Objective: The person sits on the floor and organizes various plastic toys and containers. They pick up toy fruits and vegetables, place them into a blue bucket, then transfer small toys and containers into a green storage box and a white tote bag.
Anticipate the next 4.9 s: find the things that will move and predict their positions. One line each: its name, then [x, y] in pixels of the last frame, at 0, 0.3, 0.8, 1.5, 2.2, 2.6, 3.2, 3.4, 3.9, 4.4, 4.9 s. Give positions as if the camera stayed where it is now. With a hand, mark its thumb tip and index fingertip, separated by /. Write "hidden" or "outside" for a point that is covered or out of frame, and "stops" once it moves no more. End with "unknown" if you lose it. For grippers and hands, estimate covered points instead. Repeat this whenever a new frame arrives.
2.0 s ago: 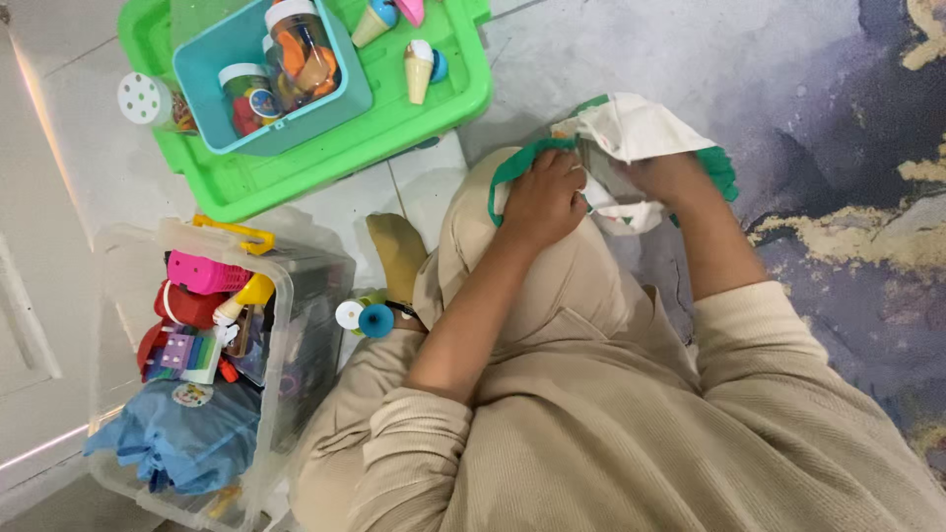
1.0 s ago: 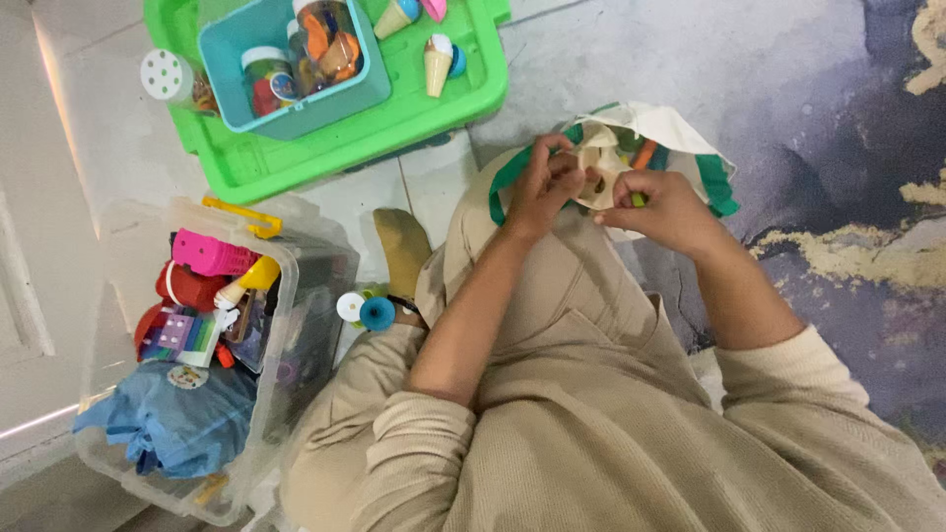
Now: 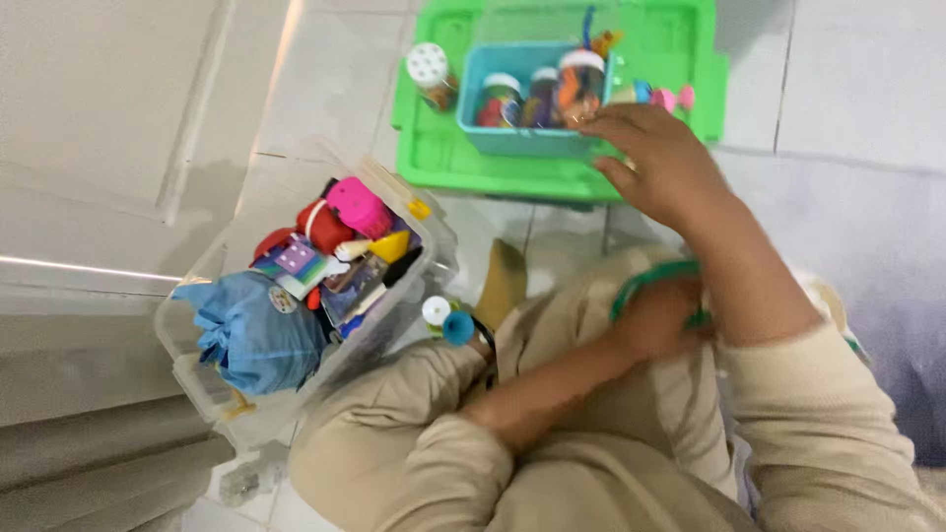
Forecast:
white tote bag with green handles: [739, 318] [793, 286] stops
large clear jar of toy utensils: [581, 86] [572, 87] [581, 97] [687, 35] [798, 46] [799, 48] [800, 51] [801, 51] [799, 56] [783, 49] [778, 45]
toy ice cream cone with white top: [642, 161] [642, 161] [642, 161] [642, 161] [642, 161] [642, 161] [642, 161] [634, 154] [614, 134] [592, 113] hidden
blue toy ice cream scoop: [663, 159] [663, 159] [663, 159] [663, 159] hidden hidden [615, 89] [626, 94] [656, 108] stops
small green toy piece: [654, 168] [585, 84] [604, 82] hidden hidden hidden hidden hidden hidden hidden hidden
left hand: [708, 328]/[709, 297] [521, 355]/[523, 324] [503, 271]/[499, 250] [527, 98]/[542, 71] [656, 145]/[661, 130] [668, 153]/[671, 141] [616, 118]/[622, 66] [658, 166]/[666, 150] [661, 177]/[687, 143] [588, 109]/[595, 68] [579, 107]/[584, 101]
right hand: [594, 168]/[581, 128] [567, 104]/[569, 86] [558, 119]/[579, 62] [682, 50]/[719, 10] [830, 64]/[816, 45] unknown

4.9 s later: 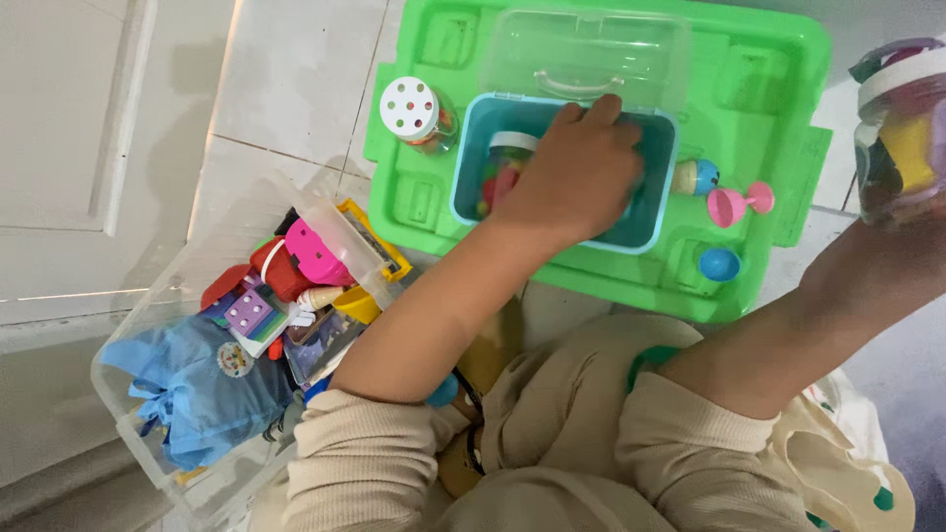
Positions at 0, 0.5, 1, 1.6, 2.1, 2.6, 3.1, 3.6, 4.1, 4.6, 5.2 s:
large clear jar of toy utensils: [903, 136] [612, 187] [614, 186] [614, 185] [609, 198] [558, 184] [508, 213] [498, 217] stops
toy ice cream cone with blue top: [696, 177] [696, 177] [696, 177] [696, 177] [696, 177] [696, 177] [689, 184] [608, 236] [603, 243] [601, 236] [598, 227]
left hand: [613, 189]/[621, 180] [548, 208]/[566, 174] [556, 204]/[571, 171] [594, 238]/[618, 158] [577, 260]/[604, 163] [531, 253]/[534, 145] [495, 282]/[485, 182] [493, 285]/[484, 195] [494, 284]/[482, 196] stops
right hand: [915, 170]/[936, 153] [600, 260]/[634, 188] [617, 209]/[628, 176] [715, 165]/[709, 132] [681, 172]/[665, 126] [730, 197]/[744, 169] [691, 213]/[715, 165] [615, 264]/[622, 213] [603, 247]/[615, 229] [603, 229]/[616, 211] [613, 211]/[625, 199]

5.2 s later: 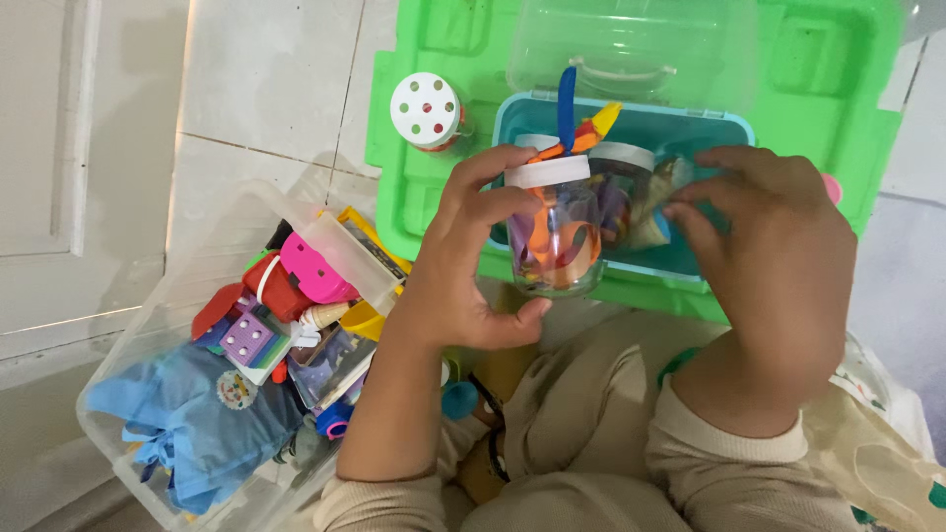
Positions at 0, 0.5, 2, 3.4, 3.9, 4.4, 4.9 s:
large clear jar of toy utensils: [553, 225] [583, 231] [688, 213] [550, 215] [581, 221] [606, 219] [625, 205]
blue toy ice cream scoop: [793, 273] [793, 273] [793, 273] [793, 273] [793, 273] [793, 273] [745, 274]
pink toy goblet: [831, 188] [831, 188] hidden [667, 165] [675, 162] [919, 174] hidden
left hand: [543, 303]/[527, 212] [574, 304]/[576, 206] [681, 274]/[738, 143] [580, 299]/[505, 156] [612, 300]/[547, 160] [624, 297]/[581, 159] [633, 282]/[580, 142]
right hand: [672, 212]/[688, 198] [764, 186]/[779, 158] [784, 151]/[765, 140] [687, 207]/[685, 180] [693, 183]/[708, 182] [877, 170]/[885, 164] [755, 271]/[777, 239]

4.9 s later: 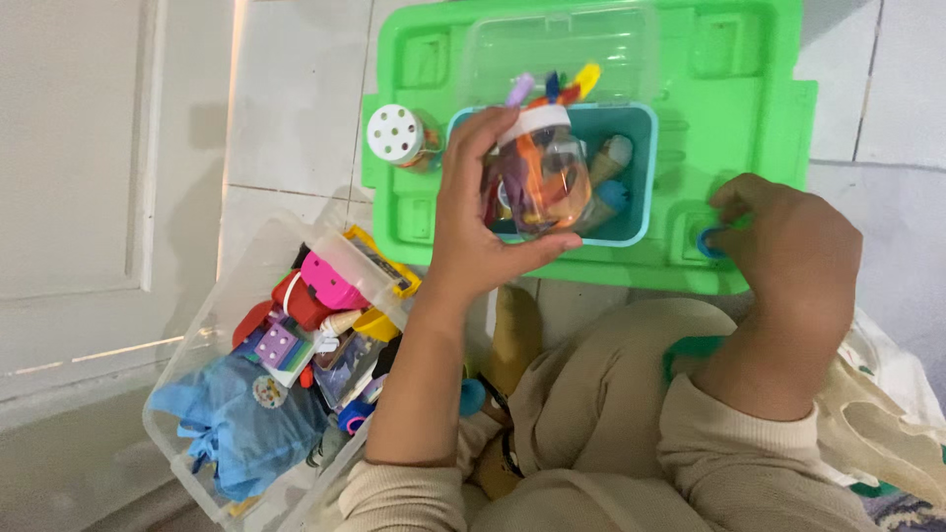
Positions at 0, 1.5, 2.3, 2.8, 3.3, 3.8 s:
large clear jar of toy utensils: [544, 173] [575, 181] [523, 147] [482, 204] [484, 214] [601, 178]
toy ice cream cone with blue top: [603, 204] [603, 204] [603, 204] [590, 160] [589, 157] hidden
pink toy goblet: hidden [742, 156] [713, 121] [743, 132] [770, 143] [798, 154]
left hand: [568, 241]/[494, 125] [594, 254]/[549, 154] [536, 225]/[491, 132] [489, 275]/[427, 190] [492, 285]/[434, 197] [598, 228]/[592, 147]
right hand: [716, 237]/[730, 204] [671, 178]/[679, 141] [632, 181]/[629, 151] [598, 188]/[605, 149] [601, 162]/[594, 138] [721, 153]/[747, 136]

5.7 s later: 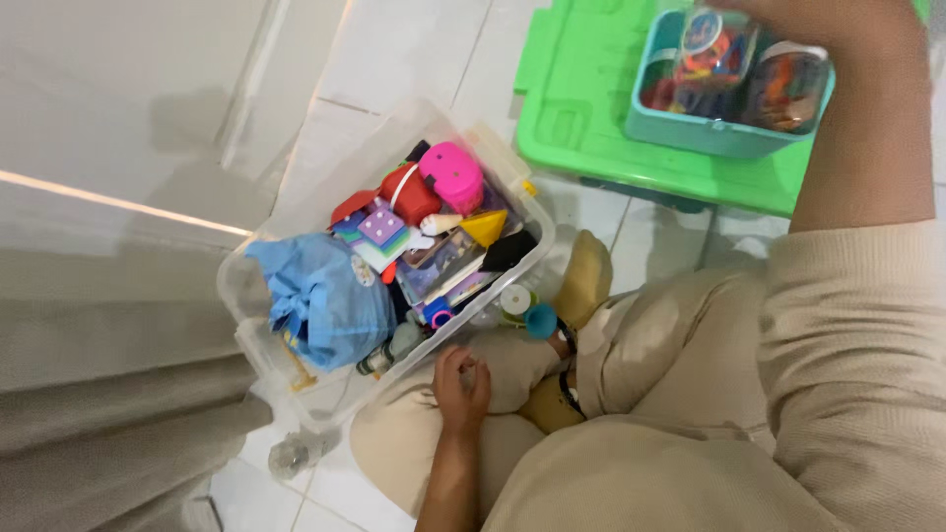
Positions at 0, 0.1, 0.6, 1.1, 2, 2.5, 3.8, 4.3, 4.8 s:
clear jar with perforated white lid: [714, 47] [716, 62] [707, 76] [707, 76] [707, 76] [707, 76] [707, 76] hidden hidden
blue box with clear hinged lid: [724, 89] [724, 89] [715, 94] [727, 81] [724, 83] [736, 68] hidden [710, 169] [710, 169]
left hand: [481, 360]/[467, 350] [480, 358]/[468, 348] [475, 355]/[462, 342] [476, 352]/[465, 340] [632, 297]/[637, 287] [697, 126]/[723, 75] [594, 303]/[584, 270] [486, 367]/[472, 359] [520, 370]/[492, 323]
right hand: [700, 6]/outside [700, 41]/[740, 11] outside [784, 111]/[823, 80] [725, 148]/[748, 99] [722, 141]/[745, 97] unknown

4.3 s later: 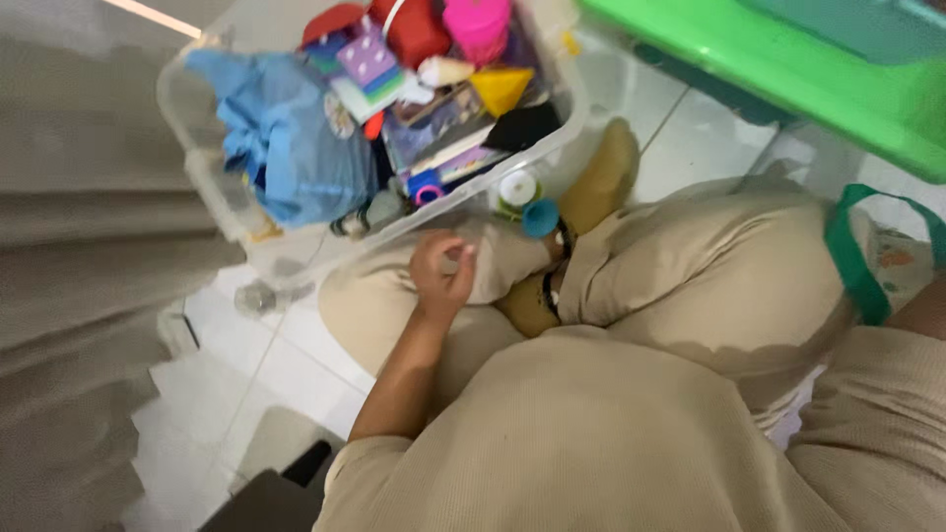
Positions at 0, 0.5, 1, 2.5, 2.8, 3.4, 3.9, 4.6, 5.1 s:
blue toy trumpet: [540, 219] [540, 219] [551, 216] [585, 193] [547, 209] [552, 204] [569, 197] [543, 206] [554, 170]
white toy goblet: [517, 188] [517, 188] [536, 179] hidden [730, 136] [730, 136] [730, 136] hidden hidden
lime green toy cup: [514, 204] [514, 204] [512, 205] [541, 181] [541, 181] [541, 181] [541, 181] [541, 181] hidden
left hand: [476, 246]/[463, 235] [513, 255]/[492, 200] [515, 242]/[501, 197] [581, 223]/[586, 203] [547, 233]/[552, 222] [545, 219]/[551, 218] [553, 216]/[560, 206] [531, 228]/[548, 209] [543, 195]/[534, 168]

